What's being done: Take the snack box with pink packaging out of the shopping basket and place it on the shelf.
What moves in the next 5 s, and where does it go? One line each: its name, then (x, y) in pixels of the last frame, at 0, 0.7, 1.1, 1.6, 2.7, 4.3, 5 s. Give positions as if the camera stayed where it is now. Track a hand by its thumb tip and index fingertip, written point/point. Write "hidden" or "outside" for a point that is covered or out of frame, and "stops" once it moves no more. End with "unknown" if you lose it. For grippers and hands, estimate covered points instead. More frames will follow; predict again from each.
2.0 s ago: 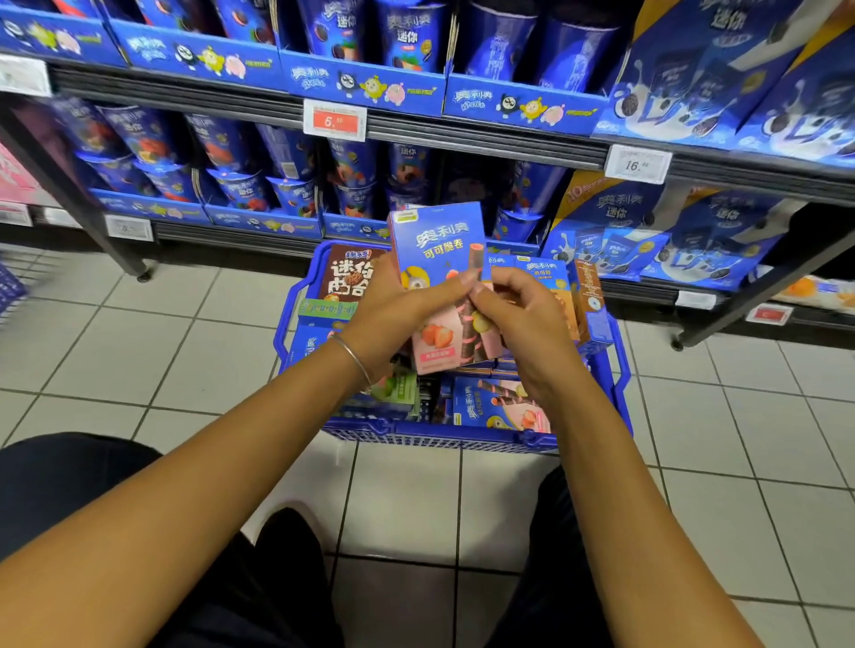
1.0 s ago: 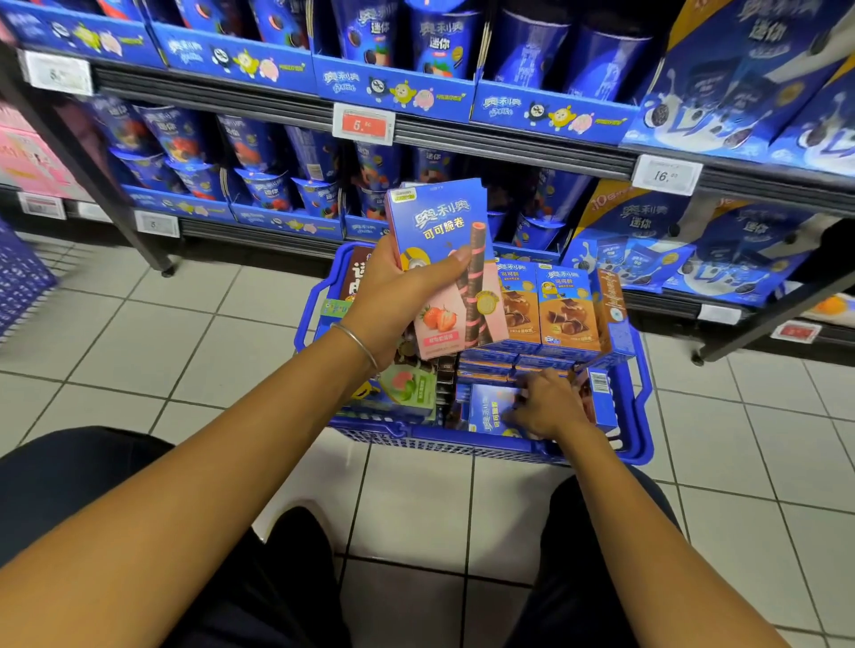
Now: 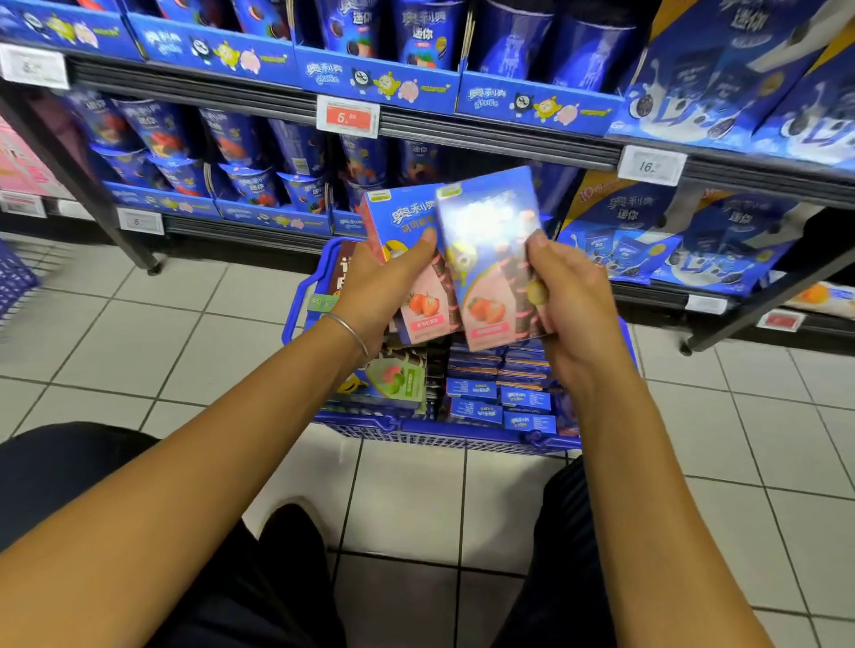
pink and blue Oreo wafer roll box: (494, 258) (462, 268) (449, 252) (462, 255) (433, 271) hidden hidden
pink and blue Oreo wafer roll box: hidden hidden (576, 405) (575, 391) (484, 238) (463, 188) hidden
left hand: (428, 235)/(433, 239) (467, 246)/(449, 241) (437, 226)/(439, 240) (445, 225)/(459, 236) (456, 205)/(451, 215) (382, 163)/(361, 164) unknown
right hand: (529, 237)/(516, 250) (471, 256)/(466, 277) (554, 349)/(574, 353) (578, 350)/(605, 353) (509, 283)/(506, 270) (483, 154)/(483, 186) unknown

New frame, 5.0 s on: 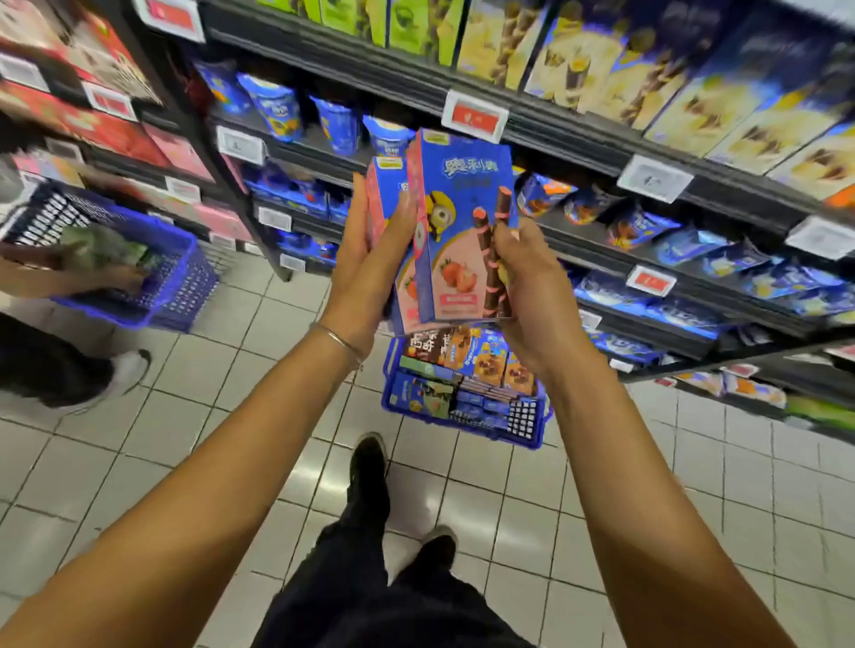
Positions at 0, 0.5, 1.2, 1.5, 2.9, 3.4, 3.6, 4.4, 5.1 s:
pink and blue Oreo wafer roll box: (393, 240) outside hidden hidden hidden hidden hidden hidden hidden
pink and blue Oreo wafer roll box: (464, 230) outside hidden hidden hidden hidden hidden hidden hidden
left hand: (414, 203)/(400, 180) outside unknown
right hand: (491, 229)/(480, 234) outside unknown

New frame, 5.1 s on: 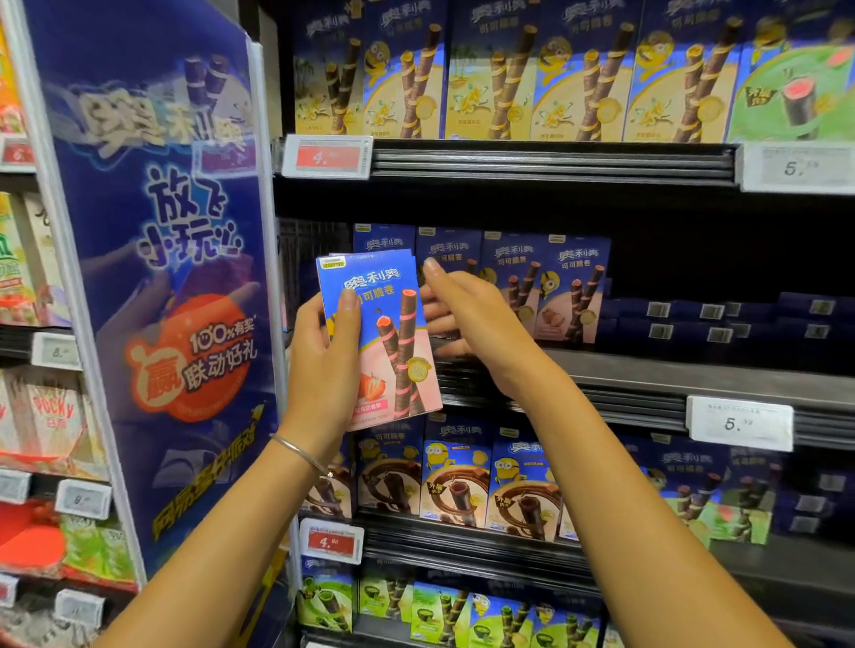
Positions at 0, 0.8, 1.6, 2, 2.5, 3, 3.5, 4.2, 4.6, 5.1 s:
pink and blue Oreo wafer roll box: (383, 338) (492, 279) (582, 281) (579, 279) (586, 259) hidden hidden hidden hidden hidden
pink and blue Oreo wafer roll box: hidden (396, 290) (380, 287) (386, 291) (477, 287) (604, 299) (584, 293) stops
pink and blue Oreo wafer roll box: hidden hidden hidden hidden (475, 214) (384, 269) stops
left hand: (342, 297)/(348, 302) (392, 283)/(359, 261) (373, 280)/(347, 259) (377, 283)/(351, 261) (468, 271)/(442, 251) (461, 284)/(386, 259) (435, 287)/(374, 266) (434, 296)/(375, 284) (431, 299)/(368, 283) (437, 301)/(348, 243)
right hand: (420, 267)/(418, 297) (509, 288)/(518, 274) (547, 305)/(555, 305) (538, 304)/(544, 309) (496, 286)/(508, 272) (620, 313)/(626, 307) (593, 318)/(599, 312) (561, 315)/(573, 314) (552, 321)/(565, 316) (556, 322)/(565, 315)

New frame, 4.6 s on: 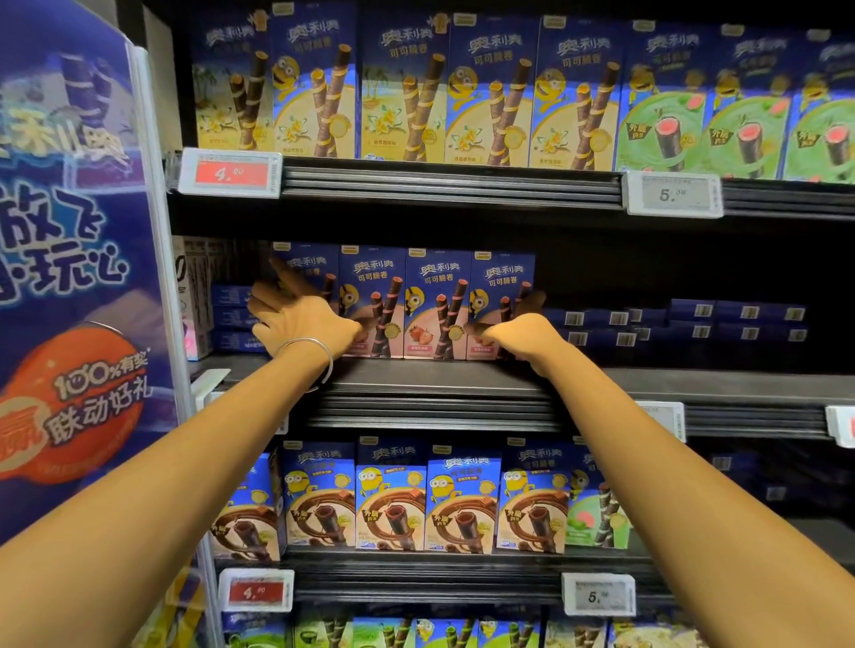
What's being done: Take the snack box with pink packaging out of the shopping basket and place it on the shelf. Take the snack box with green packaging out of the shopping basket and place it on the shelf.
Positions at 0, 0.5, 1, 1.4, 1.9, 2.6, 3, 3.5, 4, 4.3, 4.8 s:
left hand: (359, 318)/(291, 304) (365, 319)/(266, 263) (362, 323)/(273, 269) (358, 312)/(293, 295) (369, 296)/(347, 302) (356, 297)/(313, 291) (345, 301)/(311, 305) (347, 299)/(277, 289) (361, 280)/(299, 272) (402, 405)/(377, 379) outside
right hand: (479, 334)/(490, 329) (483, 335)/(491, 328) (476, 336)/(494, 322) (482, 338)/(496, 326) (468, 297)/(478, 291) (497, 304)/(500, 309) (486, 312)/(498, 312) (500, 305)/(503, 311) (540, 296)/(549, 291) (635, 396)/(605, 380) outside

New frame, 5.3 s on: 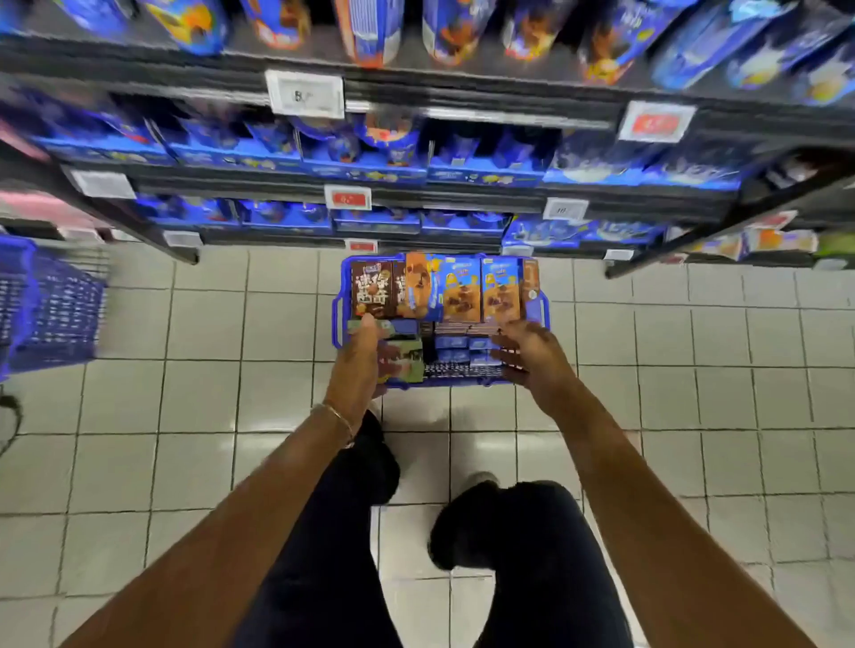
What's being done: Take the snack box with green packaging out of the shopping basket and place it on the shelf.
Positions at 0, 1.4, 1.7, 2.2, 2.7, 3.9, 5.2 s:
pair of pink and blue Oreo boxes: (452, 349) (444, 349) (472, 346) (469, 337) (449, 326) (446, 337) (436, 324)
pink and blue Oreo wafer roll box: (482, 343) (482, 343) (482, 343) (482, 343) (482, 343) (474, 346) (452, 353)
left hand: (374, 317)/(400, 338) (394, 316)/(431, 328) (393, 305)/(430, 319) (433, 311)/(441, 305) (454, 330)/(456, 325) (446, 336)/(452, 331) (449, 328)/(442, 317)
right hand: (500, 322)/(493, 328) (444, 365)/(449, 340) (488, 336)/(492, 332) (498, 326)/(495, 308) (499, 301)/(475, 311) (458, 358)/(481, 349) (467, 333)/(487, 336)

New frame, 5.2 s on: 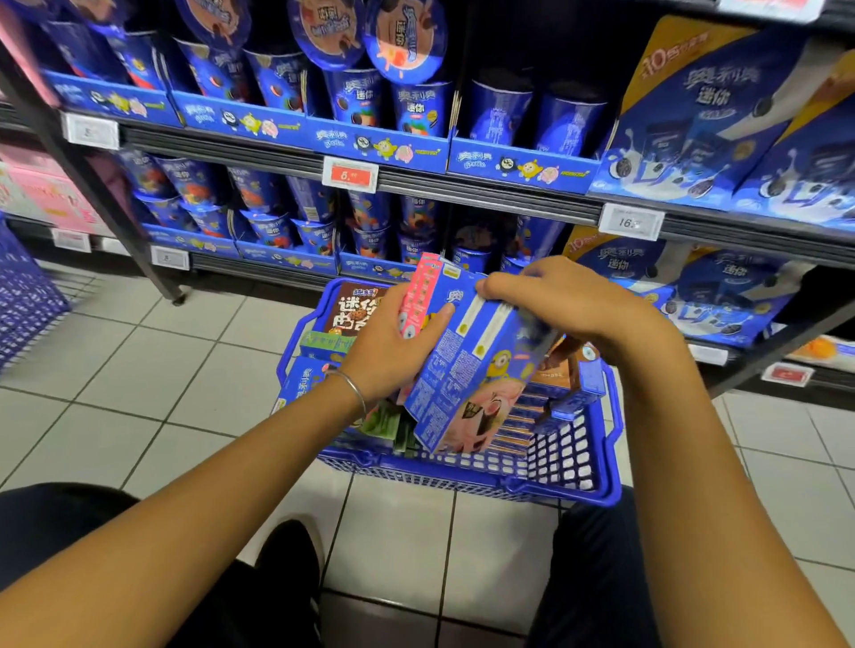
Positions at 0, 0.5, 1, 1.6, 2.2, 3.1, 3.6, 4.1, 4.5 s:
pair of pink and blue Oreo boxes: (430, 305) (425, 337) (436, 365) (426, 359) (418, 332) (418, 353) (433, 384) (425, 378) (426, 377)
pink and blue Oreo wafer roll box: (452, 354) (453, 353) (437, 329) (442, 322) (468, 303) (444, 288) (421, 298) (421, 298) (430, 300)
pink and blue Oreo wafer roll box: (486, 377) (499, 358) (468, 332) (483, 293) (538, 285) (510, 275) (482, 297) (498, 290) (508, 260)
left hand: (451, 307)/(442, 295) (446, 297)/(453, 341) (415, 292)/(458, 327) (406, 284)/(445, 322) (402, 277)/(447, 309) (421, 281)/(442, 315) (394, 313)/(405, 327) (397, 305)/(415, 323) (402, 306)/(426, 322)
right hand: (478, 288)/(517, 315) (441, 271)/(475, 295) (407, 208)/(466, 214) (481, 255)/(493, 287) (529, 259)/(515, 275) (506, 250)/(486, 259) (480, 263)/(464, 271) (500, 259)/(485, 270) (498, 228)/(497, 225)

